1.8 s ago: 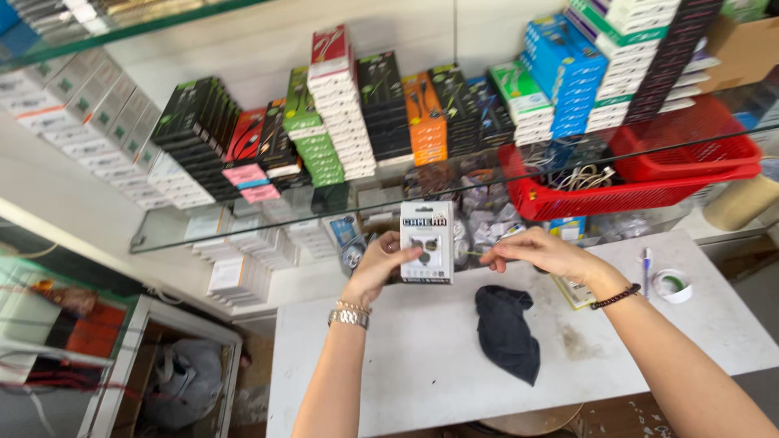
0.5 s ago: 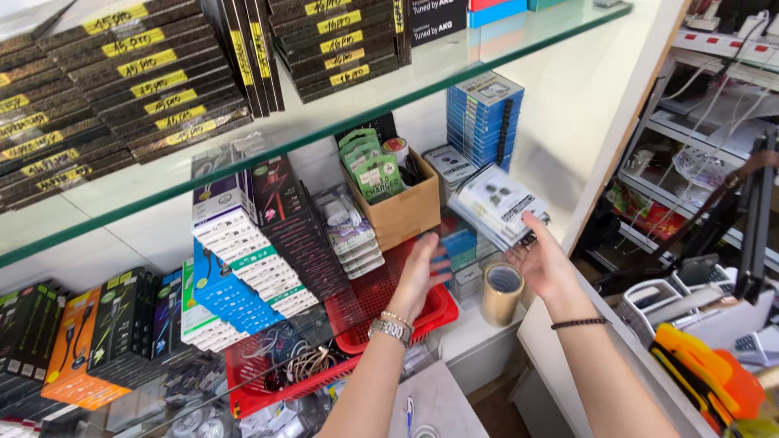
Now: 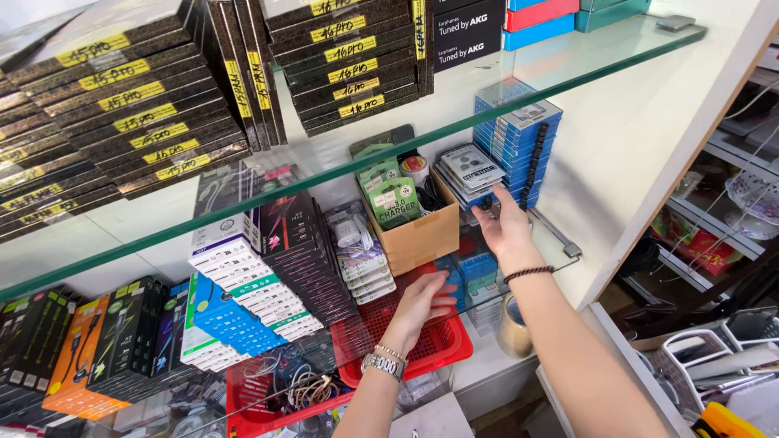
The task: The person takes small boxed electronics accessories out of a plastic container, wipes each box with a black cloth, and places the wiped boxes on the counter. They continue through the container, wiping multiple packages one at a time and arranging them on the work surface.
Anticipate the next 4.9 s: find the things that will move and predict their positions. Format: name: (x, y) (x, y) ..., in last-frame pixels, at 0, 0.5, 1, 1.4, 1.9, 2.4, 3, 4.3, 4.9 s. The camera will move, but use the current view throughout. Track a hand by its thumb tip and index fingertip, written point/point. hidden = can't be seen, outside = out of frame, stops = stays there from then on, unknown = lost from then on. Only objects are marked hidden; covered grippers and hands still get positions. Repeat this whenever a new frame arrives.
left hand: (440, 278)/(448, 275) (423, 289)/(433, 287) (364, 326)/(378, 316) (264, 413)/(283, 401) outside outside outside outside outside
right hand: (496, 181)/(493, 176) (513, 196)/(507, 197) (429, 303)/(420, 300) (335, 390)/(331, 385) outside/(375, 422) outside outside outside outside

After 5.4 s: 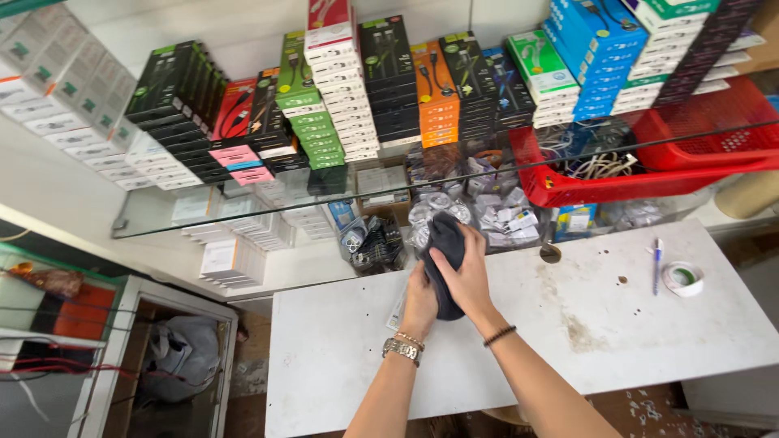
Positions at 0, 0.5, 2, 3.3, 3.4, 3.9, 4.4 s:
black cloth: (446, 262) (486, 261) (464, 277) (428, 278) (454, 288) (494, 279) (454, 277)
beige camera lens protector box: hidden hidden (438, 273) (390, 269) (368, 275) (357, 314) (357, 314)
yellow and white lens protector box: (398, 311) (398, 311) (398, 311) (398, 311) (398, 311) (398, 311) (438, 251)
left hand: (437, 269)/(437, 254) (449, 264)/(456, 246) (455, 278)/(438, 259) (367, 256)/(378, 255) (345, 264)/(355, 262) (423, 295)/(395, 262) (436, 254)/(441, 245)
right hand: (442, 254)/(463, 227) (469, 241)/(470, 217) (456, 264)/(467, 237) (437, 299)/(431, 272) (453, 293)/(450, 266) (492, 271)/(499, 251) (457, 277)/(469, 247)

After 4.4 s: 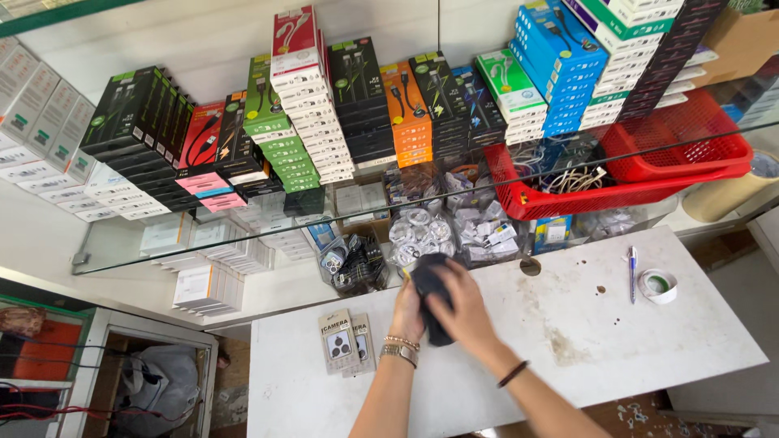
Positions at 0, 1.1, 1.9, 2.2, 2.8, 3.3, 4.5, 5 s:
black cloth: (433, 294) (461, 242) (433, 290) (444, 249) (511, 324) stops
beige camera lens protector box: (359, 344) (359, 344) (359, 344) (359, 344) (359, 344) (359, 344) (383, 321) (399, 316)
beige camera lens protector box: (338, 339) (338, 339) (338, 339) (338, 339) (338, 339) (334, 330) (382, 326) (389, 317)
yellow and white lens protector box: (408, 280) (467, 266) (431, 264) (472, 262) (417, 294) (388, 299) (371, 307) (401, 298)
left hand: (417, 270)/(422, 261) (435, 243)/(431, 239) (373, 255)/(382, 232) (402, 242)/(411, 225) (398, 263)/(374, 265) (381, 342)/(322, 318) (384, 335)/(371, 314) (389, 330)/(392, 315)
right hand: (438, 294)/(448, 263) (459, 228)/(458, 205) (432, 284)/(429, 263) (436, 240)/(431, 224) (451, 294)/(444, 284) (414, 304)/(413, 295) (399, 331)/(396, 298) (419, 300)/(424, 298)

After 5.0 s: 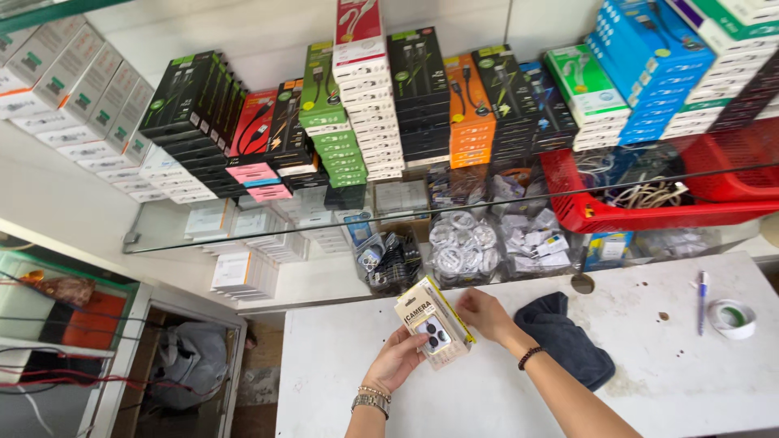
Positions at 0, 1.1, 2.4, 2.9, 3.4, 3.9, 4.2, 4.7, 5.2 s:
beige camera lens protector box: (438, 324) (492, 296) (585, 270) outside outside outside outside outside outside
beige camera lens protector box: (428, 325) (483, 299) (588, 277) outside outside outside outside outside outside
yellow and white lens protector box: (450, 310) (503, 282) (576, 252) outside outside outside outside outside outside
left hand: (423, 336)/(427, 320) (469, 299)/(484, 284) (567, 289)/(556, 262) (771, 246)/(770, 218) outside outside outside outside (690, 196)/(703, 193)
right hand: (456, 307)/(461, 305) (542, 287)/(533, 263) (601, 306)/(598, 296) outside outside outside outside outside (752, 183)/(739, 176)

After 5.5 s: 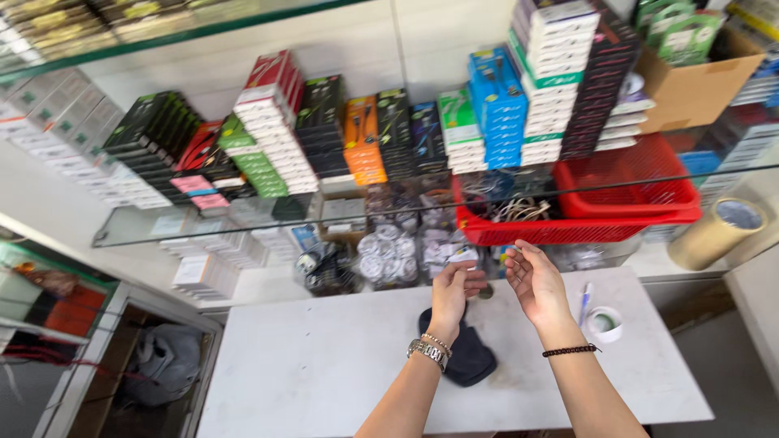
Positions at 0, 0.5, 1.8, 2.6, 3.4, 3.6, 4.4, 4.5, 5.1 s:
black cloth: (463, 350) (463, 350) (463, 350) (463, 350) (463, 350) (463, 350) (463, 350) (463, 350) (486, 343)
clear plastic container: (329, 270) (329, 270) (329, 272) (329, 296) (341, 318) (337, 312) stops
small lens protector cases with blue label: hidden hidden hidden hidden hidden hidden (410, 281) (409, 312) (397, 316)
left hand: (462, 269)/(475, 264) (411, 294)/(425, 288) (316, 272)/(315, 259) (309, 300)/(305, 284) (333, 320)/(331, 280) (339, 323)/(337, 287) (368, 292)/(358, 271) (377, 302)/(370, 281) (369, 303)/(356, 275)
right hand: (526, 250)/(520, 244) (466, 269)/(461, 264) (358, 258)/(370, 260) (370, 286)/(383, 272) (369, 307)/(380, 280) (379, 298)/(387, 280) (429, 277)/(433, 275) (422, 306)/(425, 301) (471, 359)/(460, 332)

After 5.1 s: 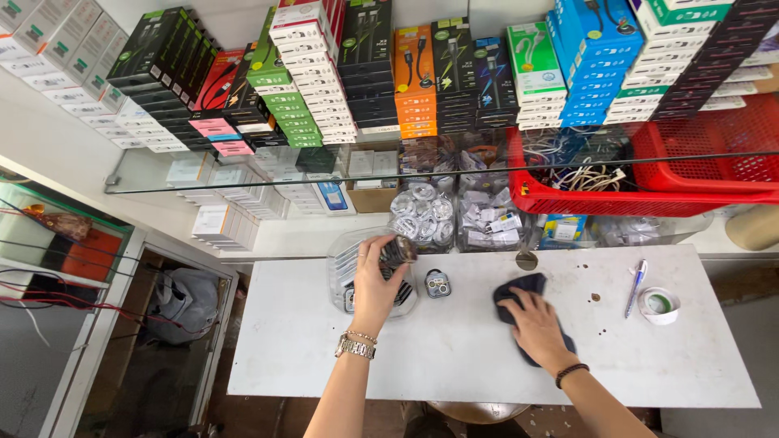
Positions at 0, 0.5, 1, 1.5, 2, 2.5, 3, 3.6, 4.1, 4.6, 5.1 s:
black cloth: (531, 316) (549, 320) stops
stack of small black lens protector cases: (397, 253) (480, 276) (466, 288) stops
stack of small black lens protector cases: hidden (394, 254) (381, 246) (487, 307) (476, 315) stops
stack of small black lens protector cases: hidden hidden hidden hidden (393, 277) (379, 281) (392, 253) (504, 283) (492, 286) (492, 286) hidden
stack of small black lens protector cases: hidden hidden (398, 258) (398, 258) (398, 258) (398, 258) (398, 258) (398, 258) (398, 258) (393, 248) (389, 239)
left hand: (408, 269)/(395, 238) (404, 256)/(394, 243) (395, 255)/(378, 232) (395, 256)/(389, 238) (400, 294)/(400, 260) (376, 271)/(370, 237) (389, 253)/(382, 227) (457, 299)/(457, 305) (444, 293)/(440, 287) (375, 278)/(362, 239) (382, 272)/(365, 234)
right hand: (504, 327)/(494, 299) (470, 263)/(482, 257) (464, 249)/(461, 243) (486, 302)/(489, 285) (467, 263)/(475, 249) (404, 299)/(382, 246) (408, 279)/(413, 230) (485, 274)/(509, 273) (473, 248)/(484, 240) (394, 261)/(391, 257) (408, 245)/(399, 223)

